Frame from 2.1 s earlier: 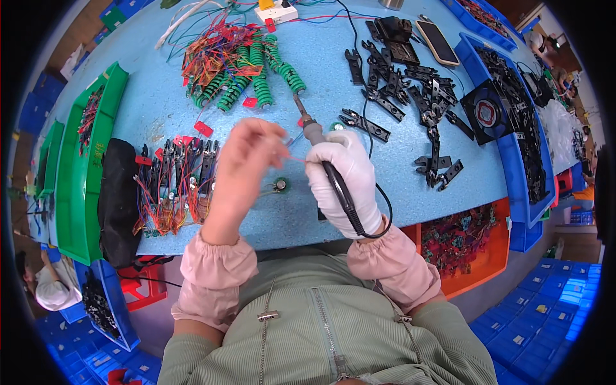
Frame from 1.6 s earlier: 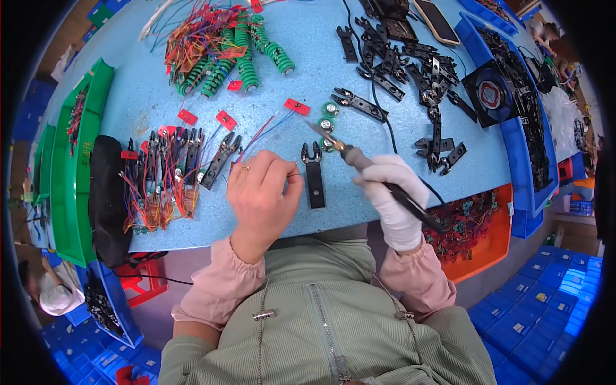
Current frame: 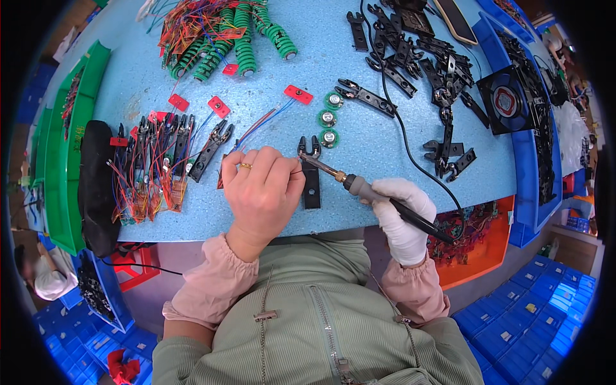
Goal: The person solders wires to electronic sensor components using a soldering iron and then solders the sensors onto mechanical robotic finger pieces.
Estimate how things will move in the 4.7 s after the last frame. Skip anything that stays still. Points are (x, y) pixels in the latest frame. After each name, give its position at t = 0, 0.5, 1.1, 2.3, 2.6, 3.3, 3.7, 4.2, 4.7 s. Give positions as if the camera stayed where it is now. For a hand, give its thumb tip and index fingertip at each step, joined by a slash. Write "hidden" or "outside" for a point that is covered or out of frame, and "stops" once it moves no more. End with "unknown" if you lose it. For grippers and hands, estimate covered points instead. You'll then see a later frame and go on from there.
soldering iron: (377, 196) (388, 169) (331, 145) (335, 146) (336, 143) (343, 169) (384, 209) (374, 220) (372, 220)
black forked finger piece: (311, 175) (311, 175) (309, 174) (309, 173) (311, 173) (305, 160) stops
right hand: (372, 205)/(373, 187) (367, 193)/(377, 163) (309, 177)/(310, 140) (319, 173)/(316, 141) (318, 172)/(317, 134) (330, 195)/(328, 157) (369, 228)/(372, 205) (364, 232)/(369, 212) (360, 231)/(365, 213)

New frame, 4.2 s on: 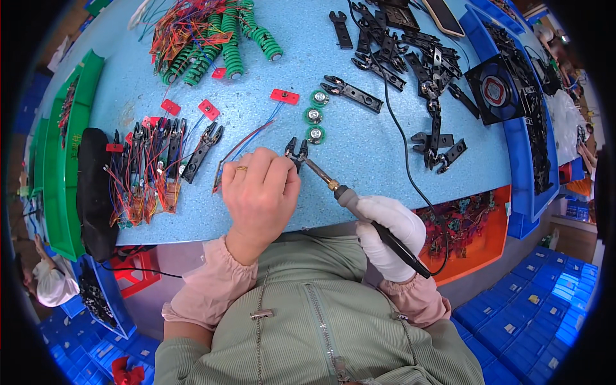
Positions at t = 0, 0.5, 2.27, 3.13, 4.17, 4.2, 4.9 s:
soldering iron: (364, 214) (362, 214) (361, 148) (356, 151) (355, 131) (354, 128) (349, 90)
black forked finger piece: (295, 160) (294, 160) (294, 157) (293, 165) (187, 135) stops
black forked finger piece: (353, 93) (353, 93) (345, 148) (335, 166) (289, 172) (289, 172) (283, 174)
wired circuit board with red tab: (221, 167) (220, 168) (220, 166) (221, 167) (152, 188) (152, 188) hidden
left hand: (282, 168)/(287, 169) (284, 168)/(287, 169) (286, 166)/(288, 167) (289, 173)/(290, 159) (293, 159)/(290, 144) (301, 155)/(296, 141) (188, 74)/(184, 74)
right hand: (355, 227)/(358, 206) (351, 226)/(354, 207) (348, 176)/(343, 132) (338, 182)/(335, 144) (330, 153)/(328, 115) (332, 152)/(331, 114) (331, 119)/(326, 81)

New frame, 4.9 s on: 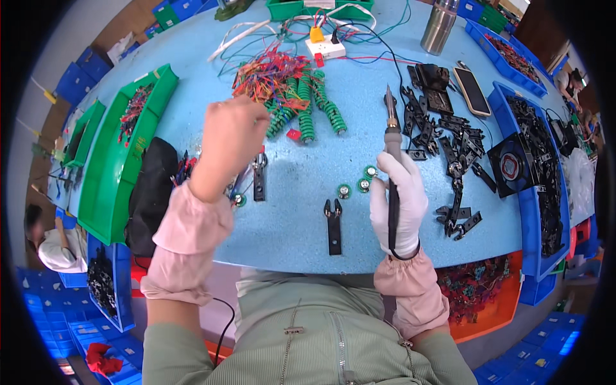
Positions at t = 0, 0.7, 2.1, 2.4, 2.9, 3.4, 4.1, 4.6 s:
soldering iron: (394, 168) (380, 165) (344, 170) (350, 165) (399, 223) (388, 226) (385, 227) (405, 211)
small circuit board with wires: hidden hidden (300, 204) (310, 198) stops
left hand: (269, 128)/(266, 126) (292, 86)/(284, 90) (311, 201)/(313, 199) (317, 193)/(319, 191) stops
right hand: (377, 189)/(379, 161) (368, 181)/(367, 156) (346, 191)/(331, 163) (345, 190)/(334, 161) (395, 230)/(396, 213) (381, 234)/(379, 218) (377, 234)/(376, 217) (391, 225)/(399, 199)

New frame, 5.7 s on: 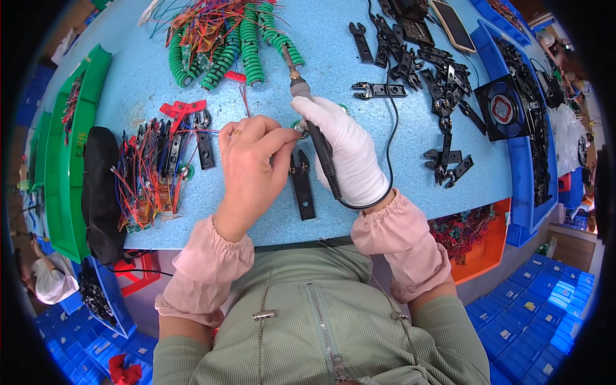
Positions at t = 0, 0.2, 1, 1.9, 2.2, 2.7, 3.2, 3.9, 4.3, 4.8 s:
soldering iron: (311, 117) (311, 117) (357, 151) (343, 206) (344, 206) (357, 197) (365, 190) (329, 168) (326, 165) (332, 149)
black forked finger piece: (303, 187) (303, 187) (303, 187) (303, 187) (303, 187) (303, 187) (303, 187) (305, 191) (307, 182) (314, 167)
small circuit board with wires: (272, 157) (270, 149) (270, 149) (289, 150) (290, 151) (289, 151) (289, 151) (289, 151) (279, 162) (249, 172)
right hand: (318, 146)/(294, 102) (320, 144)/(296, 100) (340, 161)/(339, 128) (333, 208)/(332, 191) (332, 208)/(330, 191) (341, 206)/(347, 186) (344, 204)/(347, 184) (307, 207)/(317, 158) (316, 199)/(317, 149) (326, 182)/(320, 136)

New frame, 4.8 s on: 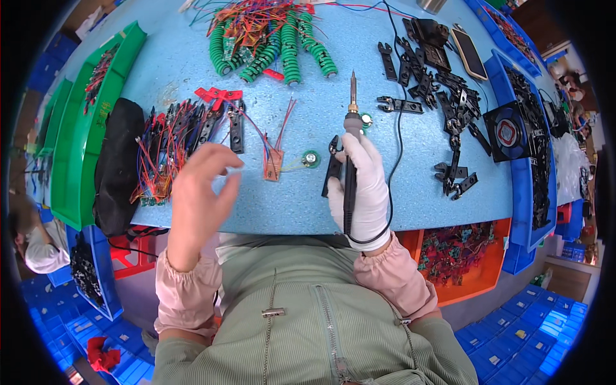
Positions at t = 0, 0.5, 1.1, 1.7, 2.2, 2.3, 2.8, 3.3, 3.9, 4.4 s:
soldering iron: (351, 152) (355, 157) (364, 138) (366, 145) (353, 171) (357, 164) (374, 174) (394, 190) (387, 190) (387, 190)
small circuit board with wires: (273, 164) (267, 162) (301, 149) (300, 151) (301, 150) (291, 150) (265, 154) (262, 155) (258, 151) (259, 151)
left hand: (236, 175)/(240, 168) (251, 95)/(248, 93) (326, 148)/(331, 140) (329, 148)/(333, 147) (306, 122)/(308, 117) (316, 141)/(319, 135) (310, 163)/(317, 157) (303, 157)/(304, 152) (306, 160)/(311, 153) (308, 160)/(313, 153)
right hand: (341, 183)/(343, 138) (337, 179)/(347, 141) (340, 147)/(341, 132) (342, 148)/(344, 138) (329, 177)/(334, 165) (334, 172)/(339, 159) (350, 185)/(357, 173) (382, 198)/(385, 180) (375, 198)/(379, 179) (375, 200)/(379, 180)

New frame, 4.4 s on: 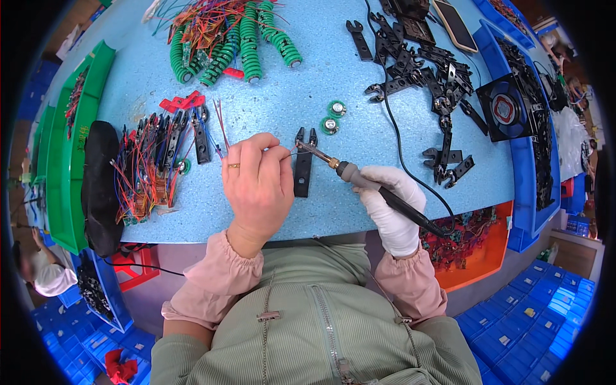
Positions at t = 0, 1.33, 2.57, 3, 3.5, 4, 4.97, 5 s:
soldering iron: (371, 185) (377, 182) (340, 152) (321, 145) stops
black forked finger piece: (303, 165) (303, 165) (303, 165) (303, 166) (303, 166) (304, 167) (303, 150) (303, 150)
right hand: (359, 196)/(361, 174) (367, 192)/(370, 168) (327, 174)/(320, 138) (314, 158)/(299, 126) unknown

